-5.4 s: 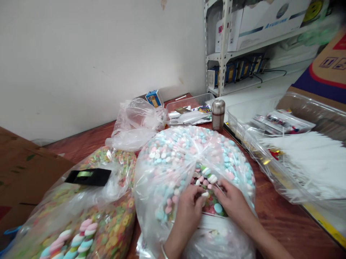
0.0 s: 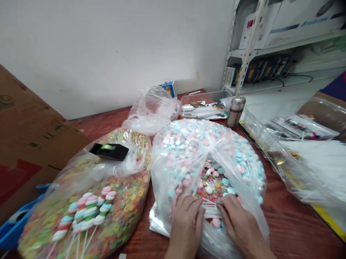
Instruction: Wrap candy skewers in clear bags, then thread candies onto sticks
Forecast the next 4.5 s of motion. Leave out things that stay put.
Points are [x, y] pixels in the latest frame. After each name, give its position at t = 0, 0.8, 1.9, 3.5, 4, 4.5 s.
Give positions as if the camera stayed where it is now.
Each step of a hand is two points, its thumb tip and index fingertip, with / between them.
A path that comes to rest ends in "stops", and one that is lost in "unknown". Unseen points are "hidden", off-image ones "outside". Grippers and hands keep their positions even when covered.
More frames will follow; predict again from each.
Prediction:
white skewer stick: hidden [236, 214] [225, 184] [214, 194] [213, 198] [214, 199]
pink and white marshmallow: hidden hidden [217, 197] [201, 181] [201, 182] [205, 185]
left hand: [199, 210]/[205, 204] [226, 230]/[237, 227] [219, 200]/[216, 195] [206, 182]/[199, 179] [205, 185]/[200, 180] [207, 188]/[205, 185]
right hand: [221, 208]/[218, 210] [237, 191]/[233, 202] [219, 189]/[213, 187] [226, 218]/[215, 203] [226, 217]/[216, 220] [221, 213]/[213, 220]

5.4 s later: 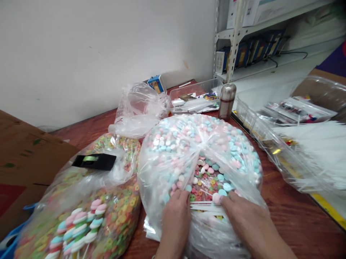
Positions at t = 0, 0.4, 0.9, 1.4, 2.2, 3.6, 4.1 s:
left hand: [187, 197]/[191, 197] [197, 194]/[201, 191] [190, 187]/[190, 188] [190, 188]/[189, 188] [196, 195]/[195, 187] [199, 189]/[197, 185] [198, 188]/[197, 186]
right hand: [231, 206]/[222, 206] [220, 209]/[217, 207] [230, 209]/[225, 210] [225, 208]/[222, 208] [222, 210]/[225, 214] [226, 212]/[226, 219] [226, 213]/[225, 221]

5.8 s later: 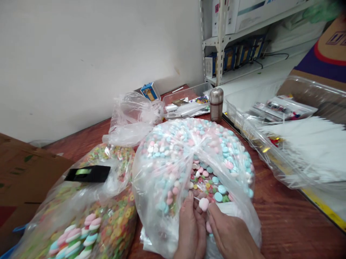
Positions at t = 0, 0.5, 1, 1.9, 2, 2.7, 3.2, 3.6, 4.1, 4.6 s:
white skewer stick: [200, 201] [198, 203] [204, 190] [207, 204] [205, 208] [200, 206] [201, 199] [189, 183] [207, 173] [211, 172]
pink and white marshmallow: [204, 204] [200, 208] [208, 193] [212, 209] [210, 215] [203, 208] [204, 203] [193, 185] [211, 175] [215, 176]
green gummy ring: hidden hidden hidden hidden hidden [196, 205] [199, 198] [189, 183] [207, 172] [211, 170]
left hand: [192, 191]/[197, 191] [192, 187]/[196, 189] [190, 194]/[195, 188] [189, 200]/[192, 198] [188, 196]/[190, 197] [194, 202]/[195, 199] [193, 199]/[196, 194] [188, 196]/[194, 193] [195, 185]/[198, 177] [200, 193]/[209, 195]
right hand: [211, 215]/[204, 212] [206, 220]/[201, 217] [215, 201]/[211, 207] [219, 220]/[213, 221] [219, 225]/[216, 231] [217, 224]/[204, 211] [211, 209]/[208, 216] [202, 193]/[196, 196] [208, 188]/[205, 186] [213, 188]/[207, 179]

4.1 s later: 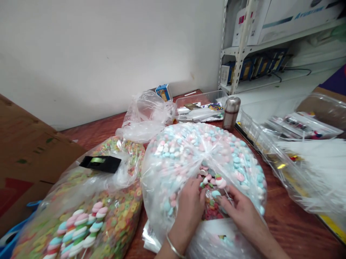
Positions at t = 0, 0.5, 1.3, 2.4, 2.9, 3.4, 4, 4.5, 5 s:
white skewer stick: [217, 180] [223, 180] [221, 185] hidden [212, 211] [225, 194] [221, 199] [220, 201] [223, 196]
pink and white marshmallow: [221, 183] [227, 184] [224, 189] hidden [216, 217] [230, 199] [225, 203] [224, 205] [227, 200]
blue and white marshmallow: hidden [217, 196] [217, 201] [200, 192] [205, 195] [221, 189] [216, 194] [215, 194] [218, 190]
green gummy ring: [217, 178] [223, 177] [220, 180] hidden [212, 209] [225, 194] [221, 199] [219, 200] [223, 196]
left hand: [203, 190]/[207, 182] [209, 199]/[219, 202] [222, 209]/[218, 195] [202, 198]/[201, 190] [206, 202]/[207, 194] [190, 196]/[196, 193] [205, 187]/[208, 186] [204, 188]/[205, 187] [206, 187]/[211, 185]
right hand: [218, 195]/[214, 192] [225, 196]/[217, 186] [219, 202]/[216, 200] unknown

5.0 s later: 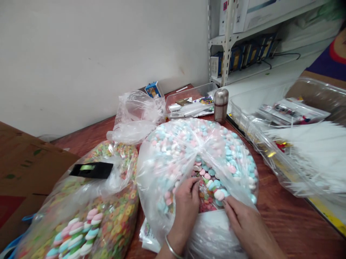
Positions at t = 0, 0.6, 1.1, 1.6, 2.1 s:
white skewer stick: [216, 191] [220, 189] [215, 196] [210, 196] [214, 177]
pink and white marshmallow: [220, 194] [225, 194] [220, 201] [213, 200] [218, 182]
blue and white marshmallow: [211, 185] [216, 183] [210, 190] [205, 190] [211, 171]
green gummy ring: [215, 190] [220, 189] [215, 195] [209, 196] [214, 177]
green gummy ring: hidden [198, 172] [205, 184] [200, 186] [207, 167]
left hand: [199, 183]/[203, 181] [200, 175]/[201, 174] [205, 184]/[201, 181] [197, 181]/[203, 177] [195, 174]/[200, 167]
right hand: [224, 203]/[225, 214] [230, 203]/[229, 214] [225, 210]/[225, 220] [220, 210]/[218, 218] [219, 193]/[218, 197]

